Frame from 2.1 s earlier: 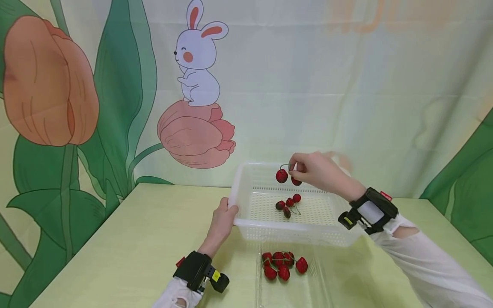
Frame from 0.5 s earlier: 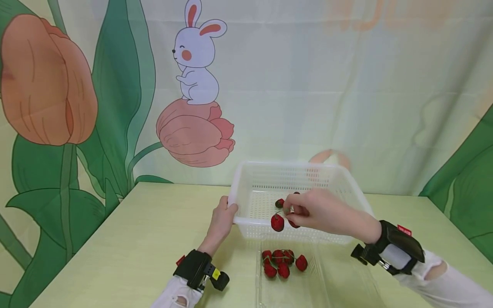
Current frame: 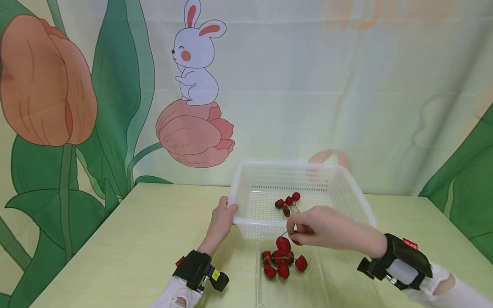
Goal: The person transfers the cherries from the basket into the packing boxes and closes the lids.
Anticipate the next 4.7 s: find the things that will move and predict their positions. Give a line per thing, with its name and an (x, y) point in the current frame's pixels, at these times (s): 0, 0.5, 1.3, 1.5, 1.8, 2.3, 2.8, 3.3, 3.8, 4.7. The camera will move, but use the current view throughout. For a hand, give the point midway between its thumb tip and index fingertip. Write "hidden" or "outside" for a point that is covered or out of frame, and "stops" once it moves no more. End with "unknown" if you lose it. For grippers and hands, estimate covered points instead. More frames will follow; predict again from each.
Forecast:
pair of red cherries on joined stems: (290, 241) (293, 266) (294, 280) stops
right hand: (283, 228) (284, 247) (287, 262) (287, 264) (285, 266) (283, 264) (281, 260) (281, 250) (295, 211) (333, 179)

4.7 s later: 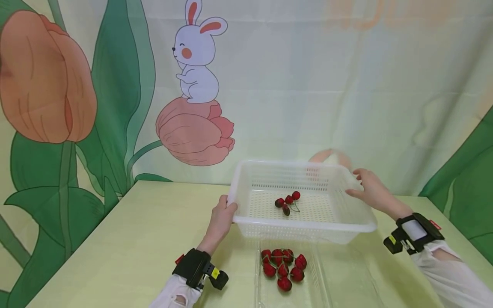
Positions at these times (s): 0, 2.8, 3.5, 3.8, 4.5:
left hand: (232, 198) (210, 151) (252, 160) (265, 167) (279, 162)
right hand: (333, 179) (338, 192) stops

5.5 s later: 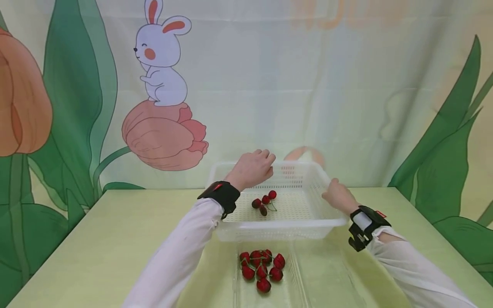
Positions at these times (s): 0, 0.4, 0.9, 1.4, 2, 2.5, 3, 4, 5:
pair of red cherries on joined stems: (269, 197) (269, 197) (269, 197) (269, 197) (264, 200) (264, 201) (259, 201) (258, 210) (253, 197)
pair of dark red cherries on joined stems: (260, 207) (260, 207) (260, 207) (260, 208) (248, 209) (247, 210) (246, 203) hidden (238, 202)
left hand: (261, 165) (261, 186) (257, 198) (257, 201) (247, 201) (244, 203) (241, 194) (241, 212) (249, 183)

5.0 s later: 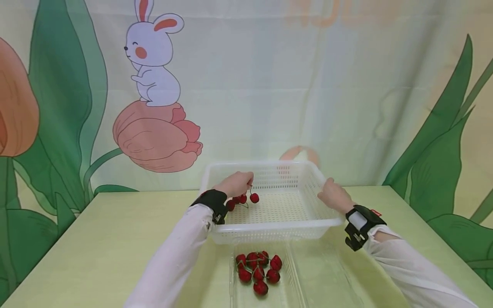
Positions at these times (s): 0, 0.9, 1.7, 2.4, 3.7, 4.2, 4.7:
pair of red cherries on joined stems: (249, 198) (247, 190) (243, 186) (241, 185) (250, 188) (252, 194) (252, 199)
left hand: (245, 184) (242, 176) (240, 172) (238, 171) (242, 176) (242, 180) (240, 185)

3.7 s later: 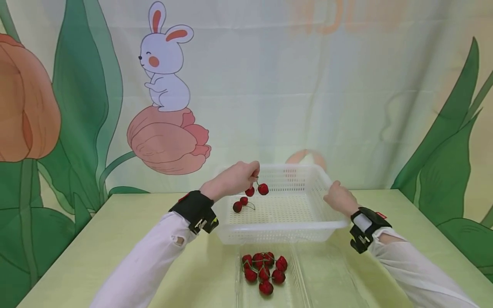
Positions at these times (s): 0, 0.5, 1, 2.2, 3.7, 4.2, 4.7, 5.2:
pair of red cherries on joined stems: (257, 190) (259, 195) (258, 200) (261, 220) (264, 251) (266, 267) (265, 276) (264, 283)
left hand: (249, 177) (249, 182) (247, 187) (246, 204) (248, 231) (252, 244) (253, 254) (255, 260)

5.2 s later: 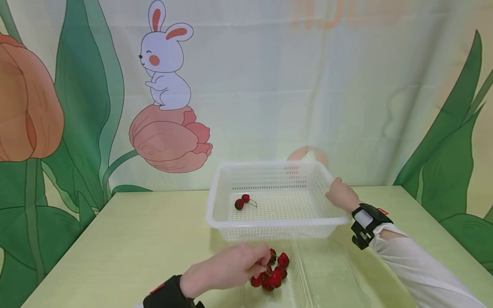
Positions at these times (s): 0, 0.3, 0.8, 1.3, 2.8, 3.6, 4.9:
pair of red cherries on joined stems: (266, 279) (267, 283) (266, 287) (268, 291) stops
left hand: (257, 256) (257, 258) (257, 263) (256, 260) (251, 228) (248, 208) (250, 191)

